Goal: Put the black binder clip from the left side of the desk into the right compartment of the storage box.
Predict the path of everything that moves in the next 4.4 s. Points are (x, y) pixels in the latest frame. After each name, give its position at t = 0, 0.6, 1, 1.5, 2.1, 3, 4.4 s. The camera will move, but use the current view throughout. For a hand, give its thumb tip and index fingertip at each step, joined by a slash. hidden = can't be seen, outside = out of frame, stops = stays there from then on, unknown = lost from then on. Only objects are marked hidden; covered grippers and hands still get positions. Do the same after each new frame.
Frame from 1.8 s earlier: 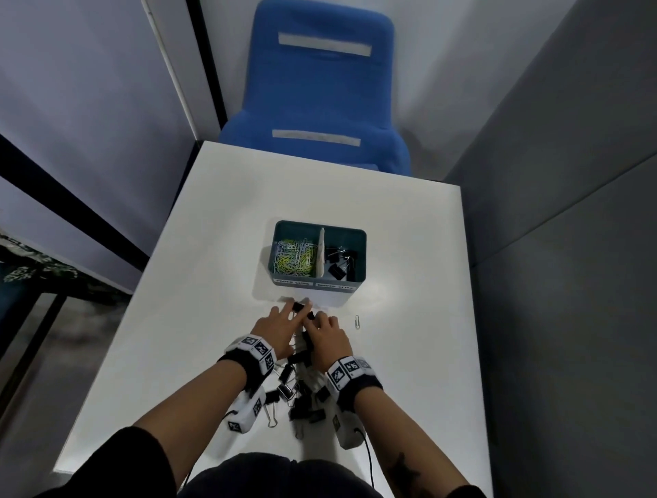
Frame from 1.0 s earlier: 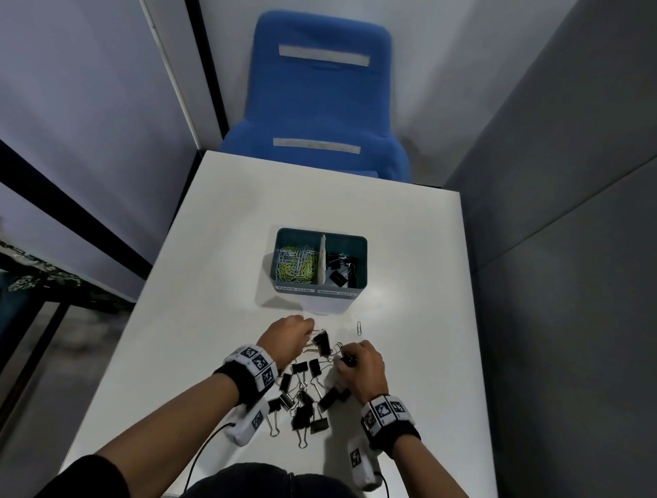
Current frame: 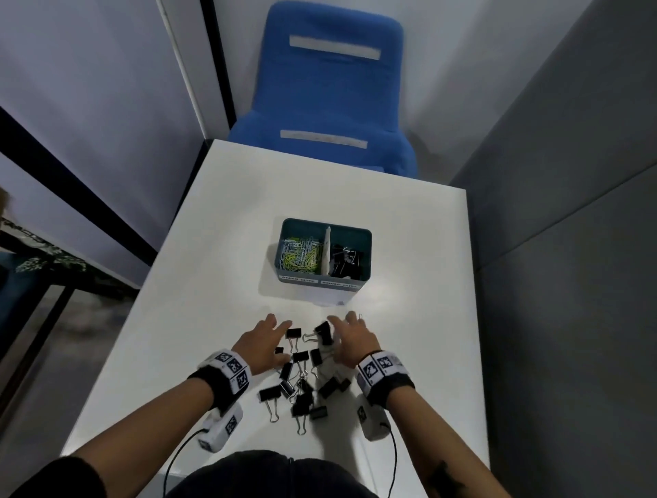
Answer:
black binder clip: (324, 333) (325, 339) (339, 328) (353, 263) hidden hidden hidden
black binder clip: (294, 334) (302, 340) (338, 265) hidden hidden hidden hidden
black binder clip: hidden hidden hidden (267, 358) (281, 351) (327, 292) hidden
black binder clip: hidden hidden hidden (328, 336) (329, 336) (355, 350) hidden
black binder clip: (328, 387) (328, 387) (328, 387) (328, 387) (329, 387) (325, 376) (324, 371)
left hand: (290, 356)/(290, 321) (291, 345)/(297, 341) (343, 269)/(342, 265) (283, 339)/(281, 321) (286, 395)/(292, 341) (334, 299)/(331, 292) (303, 399)/(317, 361)
right hand: (338, 351)/(331, 319) (328, 348)/(329, 337) (336, 335)/(337, 331) (354, 266)/(358, 260) (345, 380)/(327, 330) (351, 353)/(346, 346) (329, 386)/(333, 374)

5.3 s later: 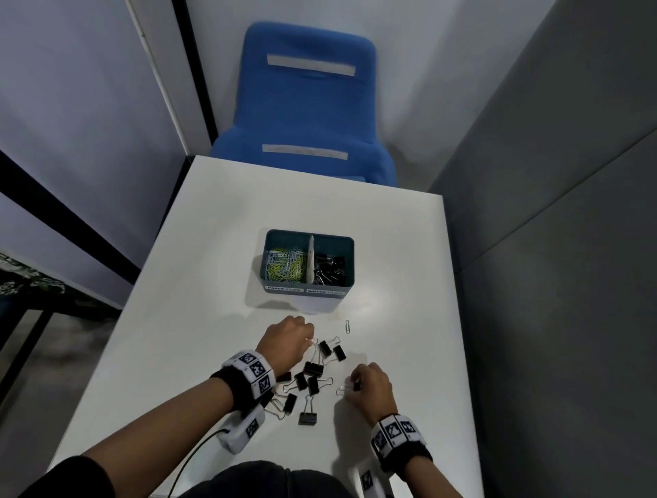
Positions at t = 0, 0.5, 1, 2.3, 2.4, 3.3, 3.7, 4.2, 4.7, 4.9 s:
black binder clip: hidden (280, 336) (280, 336) (280, 336) (280, 336) (281, 338) (284, 347) (311, 323) hidden hidden
black binder clip: (289, 404) (289, 404) (289, 404) (271, 389) (274, 385) (276, 382) stops
black binder clip: hidden hidden hidden (332, 356) (332, 356) hidden hidden (340, 369) (343, 258) hidden
black binder clip: (324, 349) (324, 349) (327, 338) (330, 327) (338, 294) hidden hidden hidden hidden hidden
black binder clip: (355, 385) (342, 263) hidden hidden hidden hidden hidden hidden hidden hidden
left hand: (312, 339)/(309, 336) (298, 405)/(302, 381) (295, 374)/(306, 355) (279, 377)/(277, 363) (280, 372)/(280, 359) (274, 358)/(286, 323) (263, 376)/(281, 355) (316, 329)/(317, 316) (297, 332)/(299, 313) (280, 383)/(281, 346)
right hand: (348, 382)/(352, 383) (344, 267)/(348, 256) (327, 368)/(320, 345) (322, 332)/(326, 324) (328, 300)/(331, 294) (328, 368)/(323, 354) (324, 373)/(325, 360) (334, 372)/(335, 369) (345, 266)/(350, 253) (330, 304)/(331, 285)

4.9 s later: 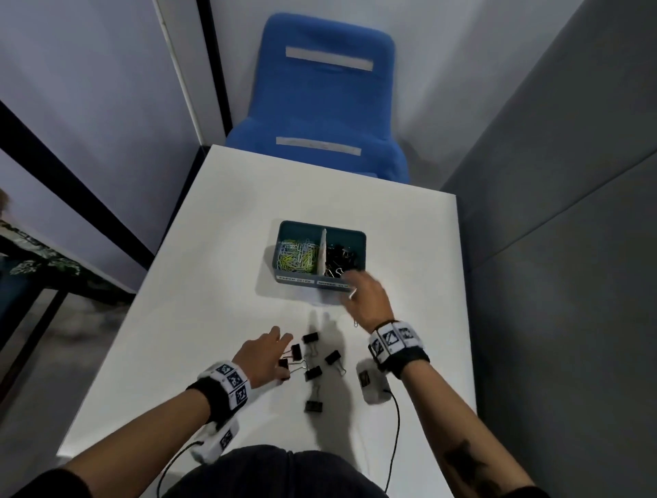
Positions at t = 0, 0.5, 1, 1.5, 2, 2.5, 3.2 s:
black binder clip: (313, 406) (313, 406) (323, 372) (353, 377) (353, 377) (353, 371) (366, 339)
black binder clip: (310, 338) (310, 338) (310, 338) (310, 338) (321, 326) (313, 363) hidden
black binder clip: (297, 352) (299, 346) (292, 339) (342, 266) hidden hidden hidden
black binder clip: (283, 367) (290, 362) (297, 358) (340, 272) hidden hidden hidden
black binder clip: (313, 373) (314, 374) (329, 360) (334, 366) stops
black binder clip: (333, 357) (334, 357) (335, 357) (356, 349) (359, 275) hidden hidden
left hand: (288, 371)/(290, 336) (290, 372)/(306, 350) (288, 365)/(295, 353) (341, 280)/(341, 266) (312, 343)/(328, 316) (274, 396)/(295, 379) (330, 317)/(336, 312)
right hand: (340, 297)/(342, 277) (317, 388)/(313, 359) (328, 367)/(332, 357) (348, 358)/(346, 352) (353, 287)/(354, 269) (353, 408)/(347, 390) (357, 348)/(362, 340)

